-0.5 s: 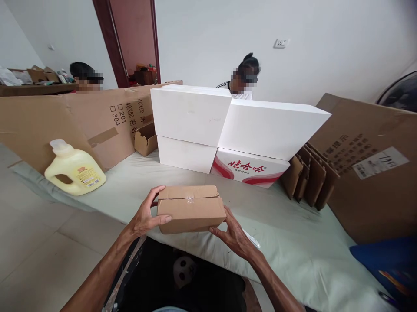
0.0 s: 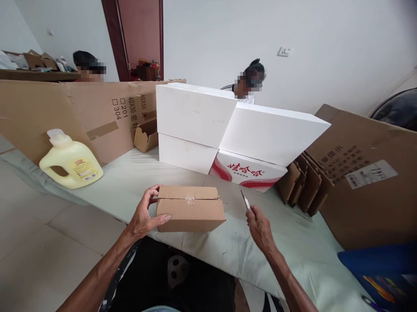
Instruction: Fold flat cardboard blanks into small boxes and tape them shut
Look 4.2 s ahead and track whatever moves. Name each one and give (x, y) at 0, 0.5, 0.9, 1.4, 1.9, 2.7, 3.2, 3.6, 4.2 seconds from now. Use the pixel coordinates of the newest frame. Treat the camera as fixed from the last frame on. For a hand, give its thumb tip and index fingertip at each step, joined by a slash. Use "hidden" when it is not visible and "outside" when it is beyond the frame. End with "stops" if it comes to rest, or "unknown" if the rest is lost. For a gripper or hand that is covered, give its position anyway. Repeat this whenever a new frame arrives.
small brown cardboard box: (190, 209) (180, 209) (175, 208) (183, 206) (188, 208) (193, 211) (193, 205) (189, 205) (184, 200)
white utility knife: (248, 205) (173, 193) (165, 191) (213, 188) (241, 223) (249, 231) (254, 236) stops
left hand: (169, 214)/(159, 198) (168, 217)/(161, 199) (168, 216)/(161, 198) (167, 214)/(159, 199) (169, 211)/(166, 188) (163, 225)/(175, 193) (159, 221)/(170, 191) (157, 219)/(171, 191) (157, 223)/(157, 188)
right hand: (247, 209)/(243, 212) (196, 196)/(201, 205) (193, 193)/(197, 200) (223, 190)/(223, 199) (245, 220)/(243, 224) (192, 206)/(196, 203) (192, 207)/(199, 205) stops

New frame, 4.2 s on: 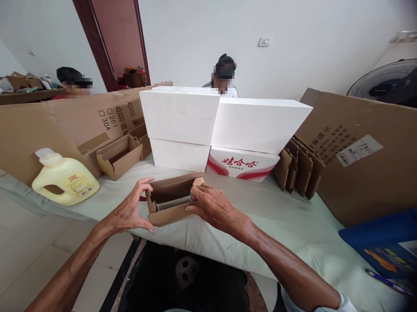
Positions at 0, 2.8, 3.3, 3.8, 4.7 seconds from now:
small brown cardboard box: (173, 201) (297, 166) stops
small brown cardboard box: (120, 156) (120, 156) (151, 187) (185, 220) (187, 210)
white utility knife: (254, 226) (254, 226) (254, 226) (254, 226) (237, 211)
right hand: (189, 205)/(197, 205) (295, 183)/(297, 185) (220, 220)/(232, 189) (211, 243)/(219, 196) (239, 211)/(241, 217)

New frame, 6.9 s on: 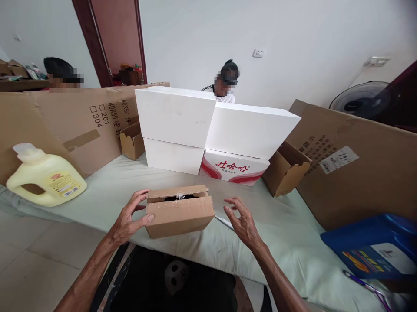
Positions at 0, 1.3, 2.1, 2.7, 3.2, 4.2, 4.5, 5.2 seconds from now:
left hand: (152, 212)/(154, 196) (179, 182)/(175, 186) (183, 197)/(184, 201) (177, 192)/(179, 200) (110, 208)/(107, 212) (100, 228)/(101, 239) (143, 228)/(136, 237) (79, 236)/(76, 244)
right hand: (226, 206)/(223, 203) (190, 198)/(187, 182) (195, 193)/(188, 177) (191, 192)/(191, 198) (185, 203)/(188, 191) (198, 227)/(204, 190) (195, 226)/(199, 186) (199, 201)/(194, 185)

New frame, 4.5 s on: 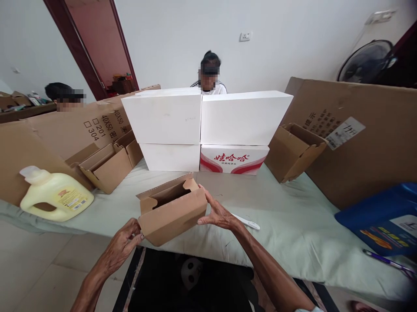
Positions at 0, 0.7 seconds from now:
left hand: (146, 231)/(142, 241) (90, 246)/(89, 255)
right hand: (196, 224)/(197, 183) (194, 198)/(189, 183)

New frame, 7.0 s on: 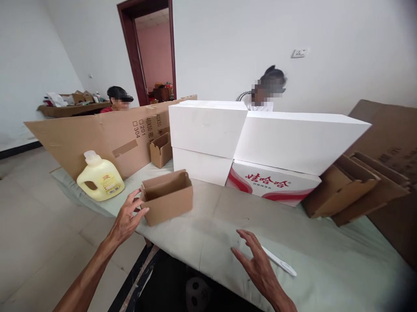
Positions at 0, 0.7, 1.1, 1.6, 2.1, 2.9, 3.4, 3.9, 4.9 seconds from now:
small brown cardboard box: (167, 198) (190, 214) (194, 229) (208, 222) (205, 222) (199, 219) (194, 218) (196, 217) (204, 220)
white utility knife: (279, 261) (279, 261) (279, 261) (279, 261) (279, 261) (207, 208) (192, 205) (189, 207) (257, 249)
right hand: (235, 247)/(235, 232) (212, 251)/(220, 215) (217, 263)/(228, 215) (226, 245)/(225, 220) (246, 246)/(244, 233) (217, 208)/(220, 215) (199, 204)/(207, 211) (195, 200)/(205, 207) (265, 252)/(264, 254)

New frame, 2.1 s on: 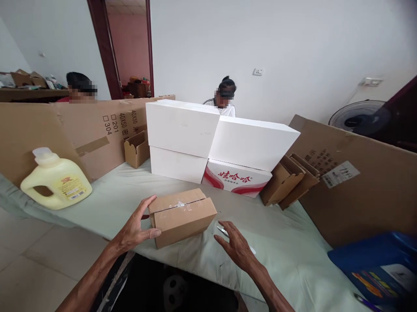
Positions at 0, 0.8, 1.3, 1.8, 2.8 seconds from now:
small brown cardboard box: (182, 217) (177, 215) (173, 214) (174, 213) (182, 215)
white utility knife: (236, 239) (185, 203) (171, 202) (168, 204) (227, 235)
left hand: (159, 226)/(156, 195) (159, 226)/(150, 208) (158, 226)/(151, 207) (158, 226)/(151, 207) (156, 222)/(158, 196)
right hand: (218, 234)/(217, 223) (194, 202)/(197, 208) (177, 201)/(185, 207) (173, 197)/(183, 202) (233, 236)/(232, 238)

